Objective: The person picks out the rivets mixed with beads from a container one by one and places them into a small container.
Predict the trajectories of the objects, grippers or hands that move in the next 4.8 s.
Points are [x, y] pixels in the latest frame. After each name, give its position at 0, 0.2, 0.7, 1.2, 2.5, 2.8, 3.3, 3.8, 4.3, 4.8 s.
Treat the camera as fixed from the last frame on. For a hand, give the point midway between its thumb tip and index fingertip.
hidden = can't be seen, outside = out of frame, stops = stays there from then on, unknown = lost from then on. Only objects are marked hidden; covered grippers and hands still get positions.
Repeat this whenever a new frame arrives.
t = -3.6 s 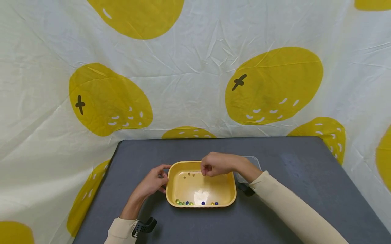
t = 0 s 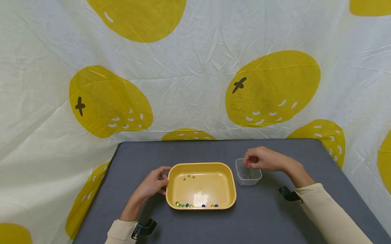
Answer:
right hand: [252, 167] [252, 167] [253, 167] [253, 166] [225, 170] [219, 170] [212, 172] [207, 177] [201, 180] [200, 185]

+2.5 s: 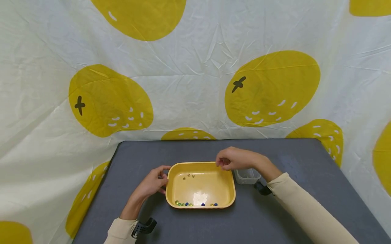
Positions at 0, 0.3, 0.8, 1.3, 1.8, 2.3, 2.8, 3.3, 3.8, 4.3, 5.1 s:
small metal rivet: [193, 176] [193, 176] [193, 176] [193, 176] hidden hidden hidden hidden hidden hidden [203, 181]
right hand: [224, 169] [219, 170] [212, 172] [206, 176] [201, 179] [199, 184] [202, 183] [206, 184] [207, 185] [207, 185] [209, 183]

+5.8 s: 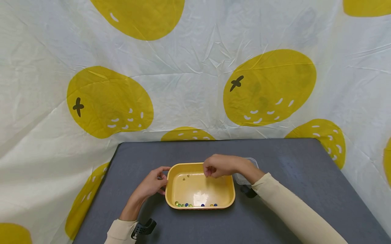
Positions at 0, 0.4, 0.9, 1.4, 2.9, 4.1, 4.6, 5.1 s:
small metal rivet: [206, 177] [211, 174] [219, 169] [227, 167] [241, 163] hidden hidden hidden
right hand: [214, 177] [218, 174] [226, 170] [234, 168] [249, 165] [251, 163] [239, 167] [227, 169]

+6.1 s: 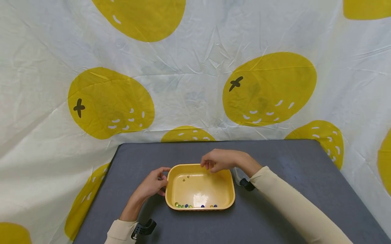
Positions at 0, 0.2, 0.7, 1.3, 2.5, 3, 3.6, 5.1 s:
small metal rivet: [184, 180] [184, 180] [184, 180] [184, 180] hidden hidden hidden [202, 179]
right hand: [210, 171] [208, 171] [202, 175] [194, 182] [192, 186] [194, 186] [198, 187] [208, 180]

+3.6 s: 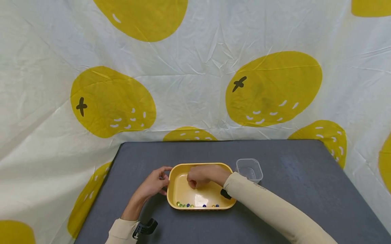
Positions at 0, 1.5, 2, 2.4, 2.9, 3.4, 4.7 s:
small metal rivet: hidden [204, 180] [213, 176] [220, 174] [232, 170] [242, 168] hidden
right hand: [200, 187] [210, 181] [219, 177] [227, 175] [238, 171] [249, 169] [243, 167]

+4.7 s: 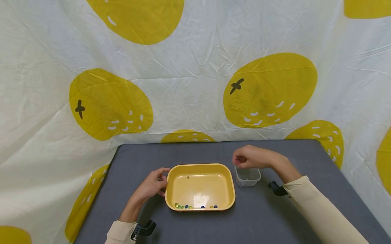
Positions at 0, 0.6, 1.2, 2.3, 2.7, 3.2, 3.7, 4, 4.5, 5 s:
small metal rivet: [188, 178] [188, 178] [188, 178] hidden hidden hidden hidden hidden [193, 189] [196, 189]
right hand: [241, 167] [219, 173] [205, 178] [195, 185] [195, 182] [196, 184] [194, 186] [194, 187] [199, 189] [202, 187]

